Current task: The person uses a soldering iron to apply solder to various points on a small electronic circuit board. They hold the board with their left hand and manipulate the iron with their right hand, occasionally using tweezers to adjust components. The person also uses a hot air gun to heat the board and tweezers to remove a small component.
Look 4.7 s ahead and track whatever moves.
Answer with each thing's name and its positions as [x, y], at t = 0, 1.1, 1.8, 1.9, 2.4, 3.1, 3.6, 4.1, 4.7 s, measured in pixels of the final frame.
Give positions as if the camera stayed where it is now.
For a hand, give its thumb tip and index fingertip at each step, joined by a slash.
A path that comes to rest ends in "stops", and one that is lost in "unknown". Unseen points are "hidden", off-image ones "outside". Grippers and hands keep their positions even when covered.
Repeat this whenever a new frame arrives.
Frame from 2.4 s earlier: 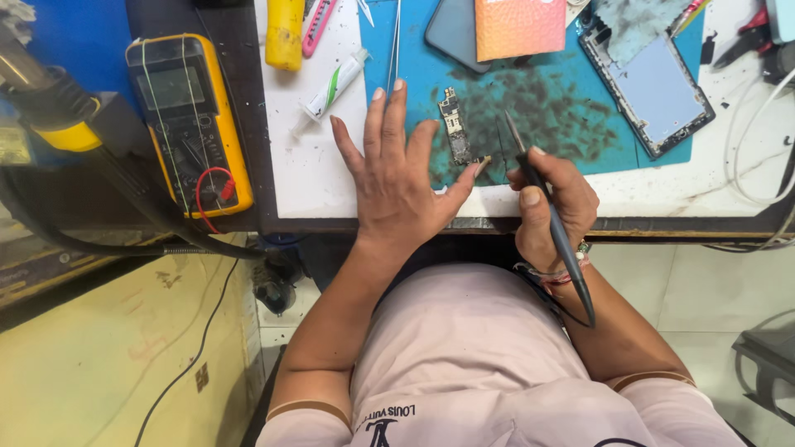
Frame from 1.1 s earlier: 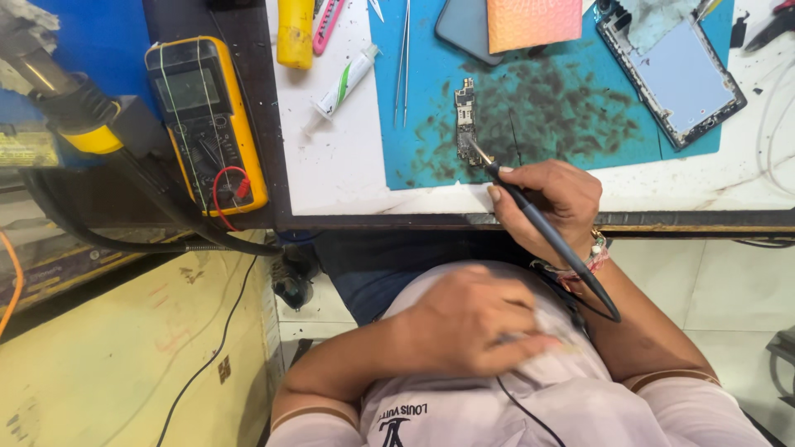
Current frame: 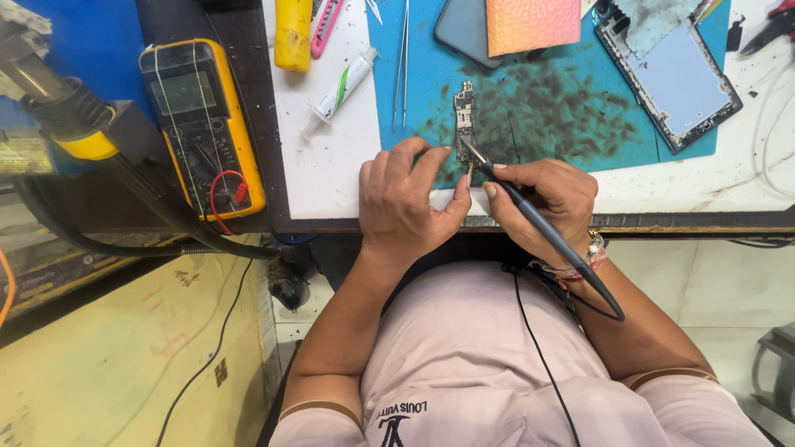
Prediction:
dark grey soldering iron: [532, 214] [550, 214] [544, 219] [542, 218] stops
small phone circuit board: [466, 124] [466, 124] [482, 131] stops
right hand: [490, 183]/[502, 168] [516, 179]/[525, 167] [502, 186]/[516, 179] [500, 185]/[514, 179] [496, 184]/[508, 175] stops

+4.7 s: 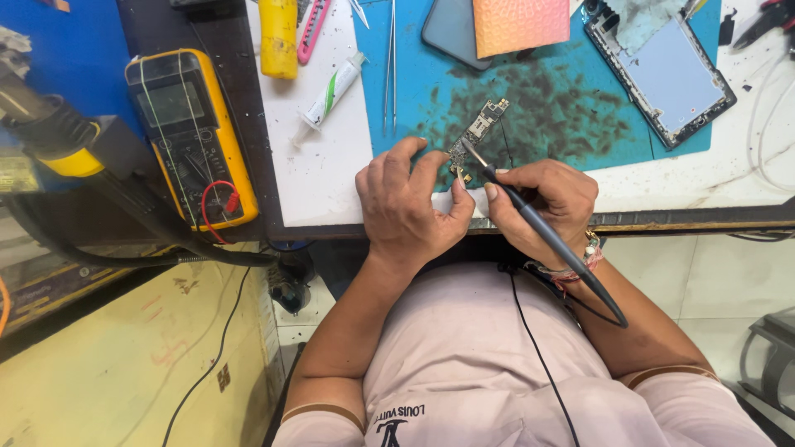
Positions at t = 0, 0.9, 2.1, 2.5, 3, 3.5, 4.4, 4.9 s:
small phone circuit board: [476, 134] [476, 132] [475, 132] [475, 133] [473, 131] [483, 140] [473, 152] [467, 149]
left hand: [458, 184]/[442, 157] [457, 184]/[442, 157] [462, 186]/[441, 155] [461, 186]/[442, 155] [459, 183]/[440, 154] [453, 181]/[448, 143] [441, 172]/[435, 134] [443, 171]/[441, 148]
right hand: [489, 185]/[504, 175] [494, 181]/[506, 174] [491, 183]/[505, 176] [489, 188]/[504, 179] [494, 189]/[504, 182] [510, 181]/[524, 168] [502, 184]/[515, 174] [489, 182]/[504, 173]

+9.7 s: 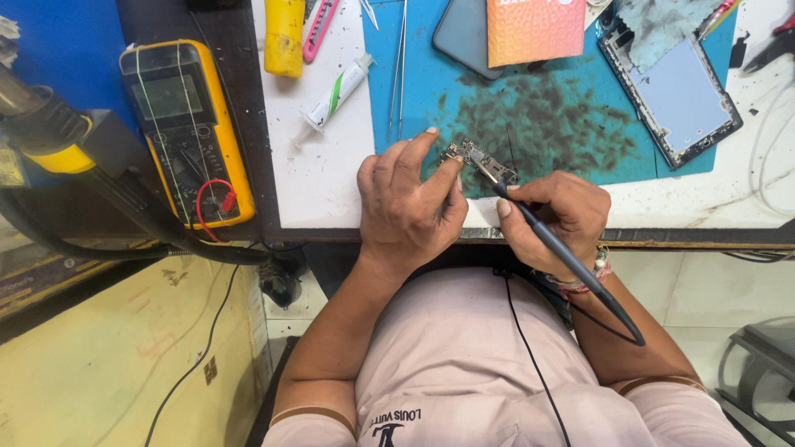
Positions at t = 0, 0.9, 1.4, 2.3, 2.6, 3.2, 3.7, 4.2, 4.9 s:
dark grey soldering iron: [543, 232] [544, 232] [543, 235] [544, 237] [557, 233] [560, 222] [561, 225] [538, 234] [534, 233]
left hand: [455, 181]/[455, 160] [455, 181]/[455, 160] [455, 182]/[455, 161] [456, 181]/[456, 160] [456, 184]/[454, 161] [486, 197]/[449, 163] [463, 199]/[452, 157] [462, 185]/[444, 163] [462, 184]/[444, 164]
right hand: [503, 199]/[518, 193] [505, 198]/[520, 192] [504, 201]/[519, 194] [506, 200]/[520, 196] [522, 193]/[533, 178] [538, 218]/[564, 166] [528, 193]/[542, 174] [503, 201]/[520, 195] [501, 201]/[518, 194]

